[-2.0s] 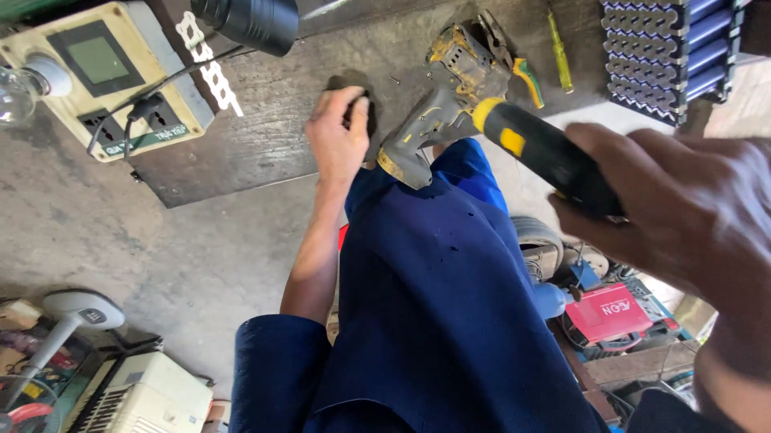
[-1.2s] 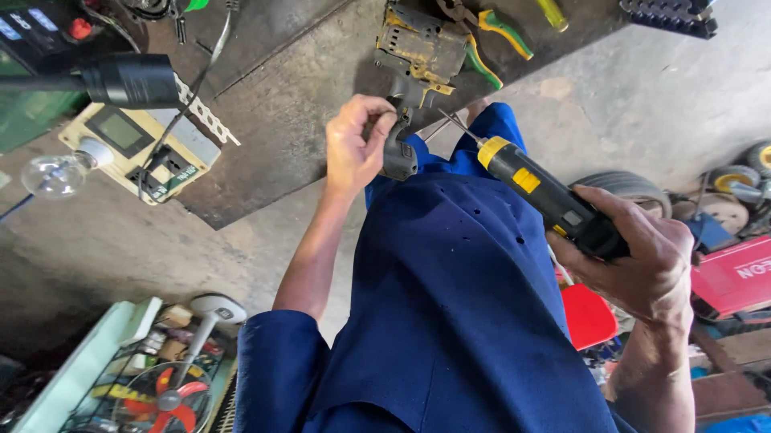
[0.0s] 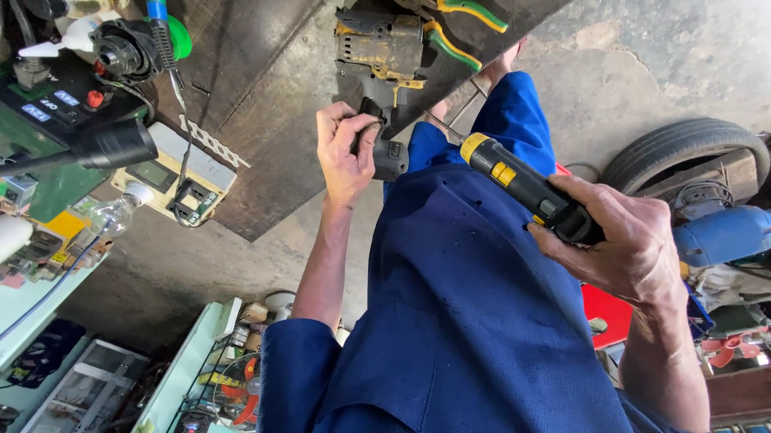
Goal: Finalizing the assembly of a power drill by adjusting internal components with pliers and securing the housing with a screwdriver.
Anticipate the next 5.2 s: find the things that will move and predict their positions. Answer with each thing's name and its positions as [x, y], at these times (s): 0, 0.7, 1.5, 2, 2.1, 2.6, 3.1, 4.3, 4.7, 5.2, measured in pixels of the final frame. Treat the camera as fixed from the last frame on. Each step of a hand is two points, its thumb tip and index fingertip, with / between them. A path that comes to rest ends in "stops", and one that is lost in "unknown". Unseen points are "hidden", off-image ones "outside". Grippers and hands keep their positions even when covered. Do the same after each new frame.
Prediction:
black and yellow electric screwdriver: [525, 185] [494, 196] [461, 162] [404, 151] [396, 149] [388, 146] [375, 154] [285, 143] [281, 143] [291, 131]
grey and yellow power drill: [381, 82] [381, 86] [314, 52] [321, 48] [325, 47] [326, 38] [326, 36] [338, 36] [328, 45] [327, 46]
left hand: [371, 121]/[374, 118] [377, 116]/[368, 98] [320, 100]/[295, 72] [338, 103]/[333, 94] [339, 92]/[335, 91] [338, 85]/[334, 90] [338, 83]/[334, 89] [348, 100]/[313, 78] [335, 114]/[310, 84] [324, 112]/[312, 85]
right hand: [536, 223]/[556, 180] [509, 234]/[522, 189] [475, 212]/[497, 154] [434, 185]/[424, 145] [425, 181]/[413, 142] [418, 179]/[402, 145] [406, 187]/[387, 156] [312, 182]/[315, 127] [308, 184]/[311, 135] [323, 176]/[325, 115]

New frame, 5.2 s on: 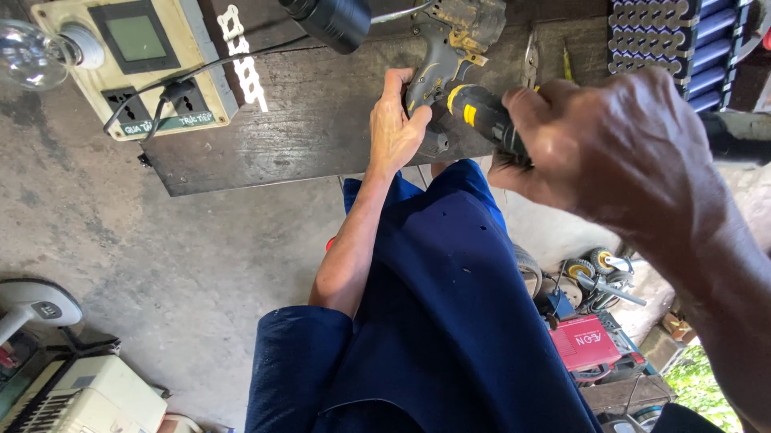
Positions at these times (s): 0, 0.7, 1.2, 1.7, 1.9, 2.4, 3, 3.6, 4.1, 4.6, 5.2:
black and yellow electric screwdriver: [488, 115] [511, 133] [501, 134] [467, 112] [470, 109] [462, 101] [469, 129] [471, 201] [438, 193] [421, 181] [419, 180]
left hand: [424, 109]/[418, 80] [424, 87]/[426, 76] [425, 88]/[423, 76] [424, 100]/[419, 88] [431, 103]/[417, 92] [431, 99]/[415, 95] [428, 137]/[396, 93] [422, 136]/[401, 103] [428, 139]/[405, 106] [426, 147]/[407, 104] [431, 147]/[405, 102]
right hand: [486, 167]/[553, 124] [525, 171]/[541, 118] [510, 179]/[533, 118] [460, 163]/[537, 114] [471, 150]/[538, 113] [465, 153]/[527, 102] [483, 177]/[504, 103] [484, 234]/[493, 190] [450, 254]/[464, 183] [438, 247]/[449, 175] [436, 243]/[444, 169]

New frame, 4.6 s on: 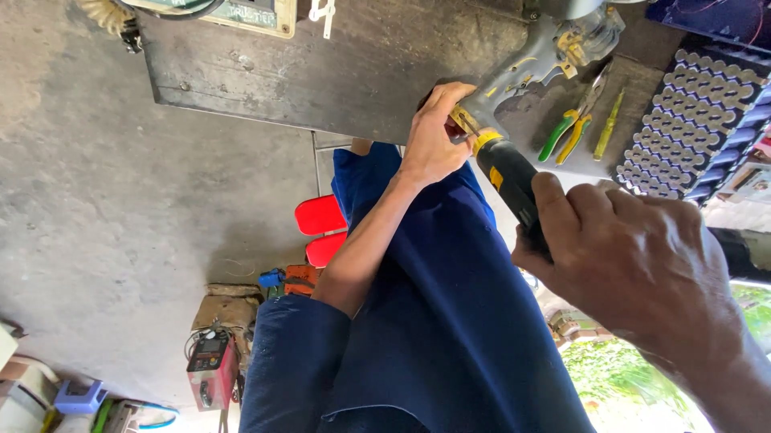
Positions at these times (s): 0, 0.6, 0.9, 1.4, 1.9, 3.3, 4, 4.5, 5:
black and yellow electric screwdriver: [516, 183] [512, 181] [512, 178] [518, 185] [595, 240] [564, 212] [597, 216] stops
left hand: [478, 142]/[477, 92] [480, 143]/[474, 89] [479, 143]/[475, 91] [486, 146]/[479, 94] [498, 154]/[478, 91] [496, 152]/[475, 91] [547, 191]/[570, 158] stops
right hand: [514, 255]/[551, 186] [510, 250]/[549, 179] [508, 253]/[548, 183] [515, 240]/[552, 190] [591, 279]/[623, 240] [576, 246]/[592, 232] [593, 254]/[625, 217] [613, 252]/[628, 215] [611, 252]/[626, 219]

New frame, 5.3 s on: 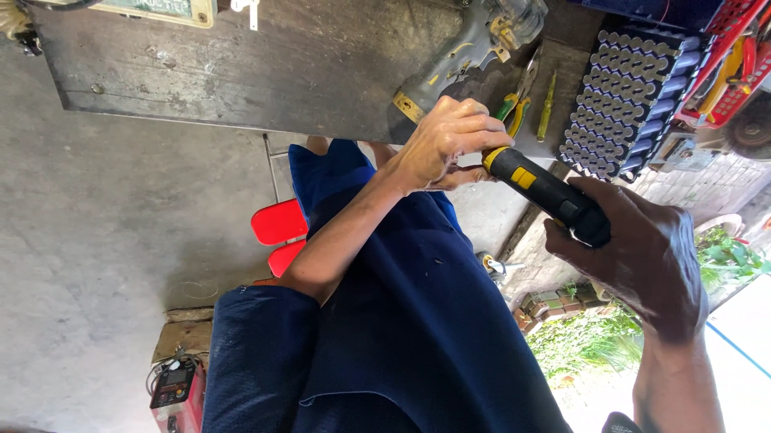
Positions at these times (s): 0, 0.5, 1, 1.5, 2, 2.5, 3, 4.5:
black and yellow electric screwdriver: [545, 192] [545, 190] [548, 192] [548, 193] [545, 196] [541, 191] [530, 190] [522, 193]
left hand: [496, 166]/[511, 141] [461, 162]/[456, 105] [480, 161]/[481, 120] [492, 163]/[507, 139] [493, 164]/[507, 140] [447, 137]/[412, 78] [441, 124]/[399, 86] [473, 167]/[496, 144]
right hand: [557, 225]/[571, 188] [558, 224]/[571, 188] [560, 225]/[574, 189] [562, 225]/[576, 190] [558, 227]/[573, 189] [558, 224]/[567, 185] [541, 226]/[558, 183] [538, 227]/[547, 181]

